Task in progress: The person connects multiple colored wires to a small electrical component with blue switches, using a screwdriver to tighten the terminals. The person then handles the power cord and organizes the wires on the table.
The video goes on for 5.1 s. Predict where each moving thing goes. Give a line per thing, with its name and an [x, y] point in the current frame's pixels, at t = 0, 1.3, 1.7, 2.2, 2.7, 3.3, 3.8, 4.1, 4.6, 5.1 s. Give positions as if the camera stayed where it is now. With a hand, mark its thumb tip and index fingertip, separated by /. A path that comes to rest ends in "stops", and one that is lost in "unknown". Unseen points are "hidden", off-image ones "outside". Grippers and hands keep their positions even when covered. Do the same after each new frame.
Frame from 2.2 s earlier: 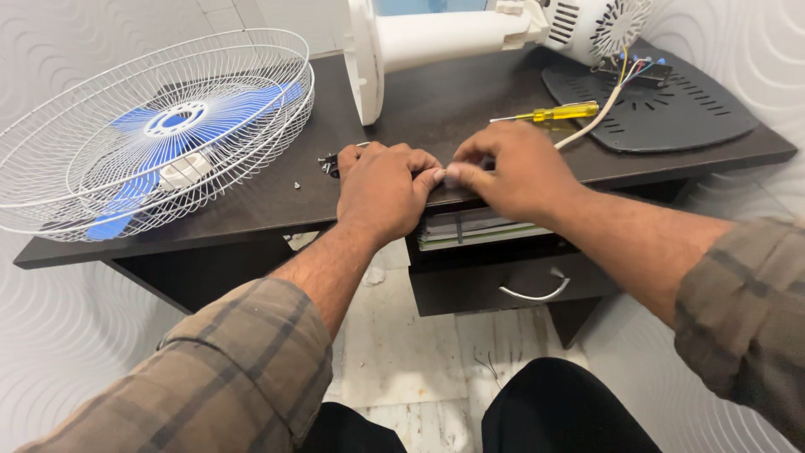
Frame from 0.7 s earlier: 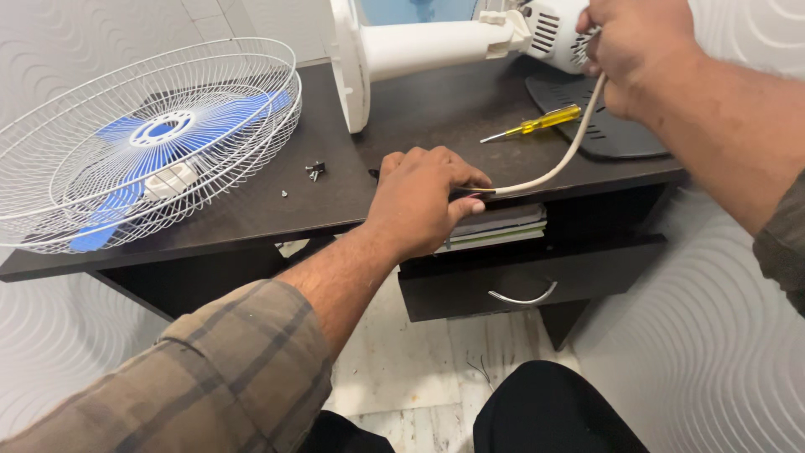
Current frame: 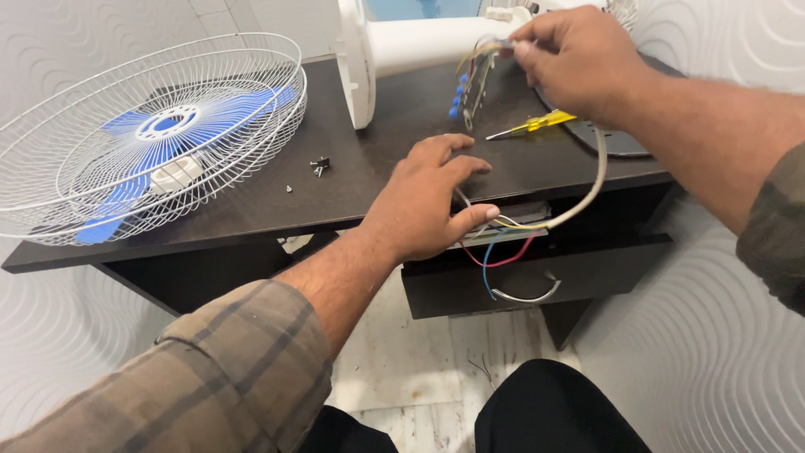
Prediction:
white cable harness with colored wires and blue-button switch: [601, 157] [575, 217] [574, 221] [574, 210] [574, 204] [516, 199] [524, 188] [510, 182] [481, 138] [483, 139]
left hand: [491, 213]/[483, 168] [471, 244]/[477, 199] [478, 220]/[467, 181] [448, 171]/[445, 168] [432, 171]/[434, 172] [417, 170]/[416, 169] [402, 169]/[403, 169] [388, 168]/[394, 171] [372, 160]/[371, 160] [371, 159]/[367, 161]
right hand: [516, 50]/[507, 49] [466, 165]/[469, 158] [466, 166]/[466, 161] [461, 172]/[460, 174] [456, 170]/[462, 182] [471, 173]/[463, 189] [472, 168]/[474, 185] [474, 174]/[472, 184] [483, 140]/[493, 157] [490, 143]/[507, 157]

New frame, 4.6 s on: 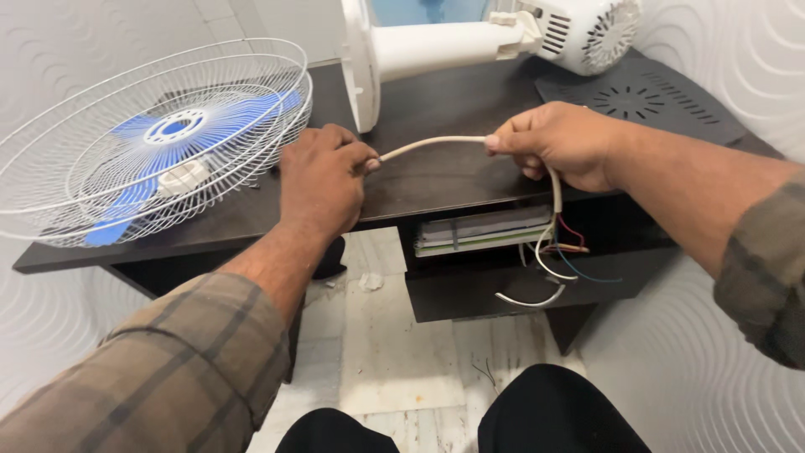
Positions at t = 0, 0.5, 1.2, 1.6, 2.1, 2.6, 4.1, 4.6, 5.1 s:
white cable harness with colored wires and blue-button switch: [484, 140] [487, 141] [487, 133] [492, 135] [527, 86] [518, 127] [440, 212] [447, 215] [442, 226]
left hand: [376, 161]/[375, 162] [375, 160]/[371, 163] [376, 167]/[335, 116] [348, 184]/[331, 175] [404, 174]/[396, 128] [416, 156]/[403, 116] [467, 155]/[458, 173] [456, 161]/[459, 172] [462, 167]/[460, 183]
right hand: [487, 142]/[497, 159] [493, 145]/[510, 159] [501, 135]/[500, 155] [504, 138]/[513, 157] [556, 91]/[579, 126] [521, 124]/[509, 148] [450, 127]/[453, 139] stops

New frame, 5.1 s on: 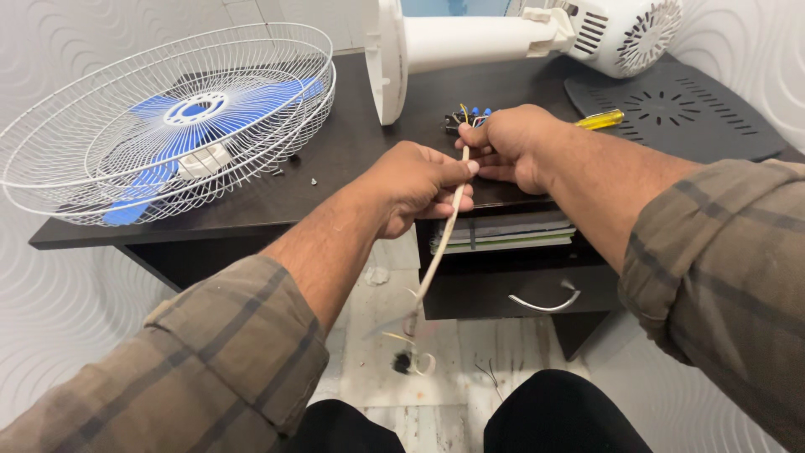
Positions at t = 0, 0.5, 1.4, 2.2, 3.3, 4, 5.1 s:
white cable harness with colored wires and blue-button switch: [450, 224] [459, 230] [449, 234] [455, 257] [443, 259] [474, 171] [455, 215]
left hand: [473, 165]/[470, 182] [476, 170]/[471, 191] [472, 154]/[467, 185] [474, 166]/[465, 191] [474, 164]/[469, 187] [480, 175]/[469, 198] [464, 181]/[474, 191]
right hand: [462, 128]/[463, 141] [463, 132]/[463, 140] [465, 129]/[465, 138] [464, 132]/[463, 140] [466, 130]/[464, 136] [468, 134]/[466, 140] [484, 144]/[476, 150]

